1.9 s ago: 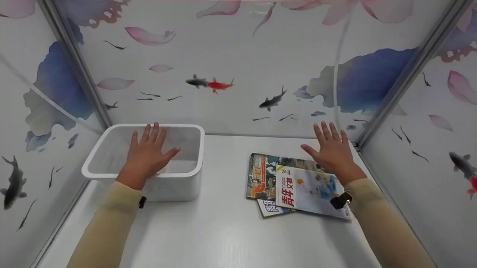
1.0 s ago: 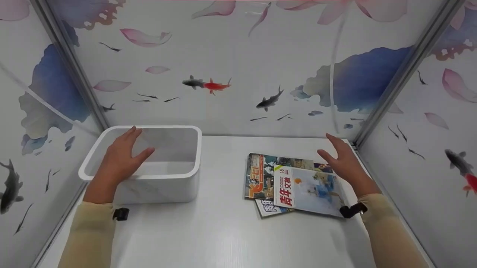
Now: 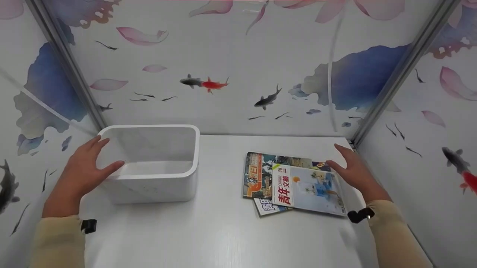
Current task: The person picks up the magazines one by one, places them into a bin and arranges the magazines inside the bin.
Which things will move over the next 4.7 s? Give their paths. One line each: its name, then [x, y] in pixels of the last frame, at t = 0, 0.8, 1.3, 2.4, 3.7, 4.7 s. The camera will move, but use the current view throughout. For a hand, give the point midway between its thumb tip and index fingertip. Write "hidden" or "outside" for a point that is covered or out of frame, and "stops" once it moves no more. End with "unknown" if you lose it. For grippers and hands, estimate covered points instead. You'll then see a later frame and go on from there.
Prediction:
left hand: [121, 151] [108, 159] stops

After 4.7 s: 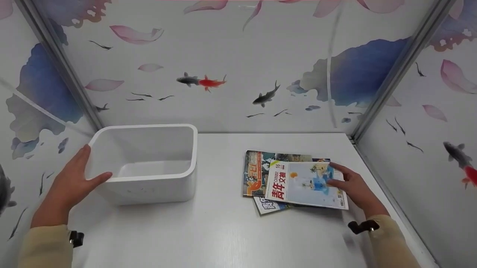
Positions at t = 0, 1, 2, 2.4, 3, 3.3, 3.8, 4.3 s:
light blue magazine with red title: [305, 184] [293, 167] [280, 150] [272, 142] [259, 135] [250, 134] [233, 133] [222, 131]
right hand: [331, 172] [322, 159] [311, 141] [305, 134] [293, 128] [285, 126] [269, 123] [259, 121]

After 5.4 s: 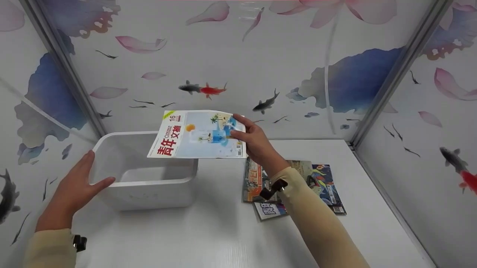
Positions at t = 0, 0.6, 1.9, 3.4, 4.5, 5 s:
light blue magazine with red title: [200, 135] [184, 138] [161, 142] [149, 152] [156, 174] [156, 174]
right hand: [237, 124] [221, 126] [198, 128] [180, 133] [184, 133] [222, 155]

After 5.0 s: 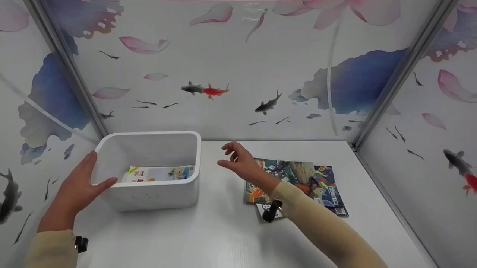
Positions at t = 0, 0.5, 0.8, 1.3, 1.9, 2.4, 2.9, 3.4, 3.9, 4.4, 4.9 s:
right hand: [224, 156] [272, 165] [289, 170] [307, 181] [314, 184] [310, 186] [308, 187] [311, 183] stops

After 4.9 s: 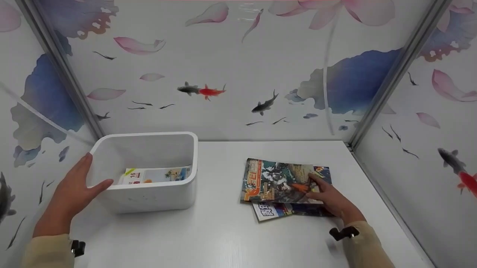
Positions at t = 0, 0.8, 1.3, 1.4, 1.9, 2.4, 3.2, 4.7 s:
dark illustrated magazine with orange title: [282, 182] [283, 172] [283, 165] [283, 165] [281, 158] [278, 155] [274, 151] [264, 144]
right hand: [310, 183] [313, 176] [315, 172] [315, 171] [315, 166] [313, 162] [311, 158] [300, 150]

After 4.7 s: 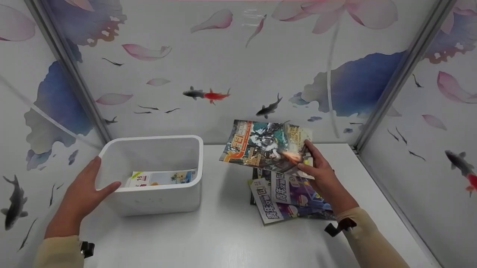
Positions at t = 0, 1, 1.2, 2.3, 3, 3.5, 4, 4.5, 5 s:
dark illustrated magazine with orange title: [268, 147] [255, 143] [251, 143] [232, 144] [221, 145] [215, 145] [205, 146] [195, 146] [187, 147]
right hand: [305, 153] [292, 147] [288, 147] [271, 146] [259, 146] [253, 146] [242, 145] [233, 144] [225, 145]

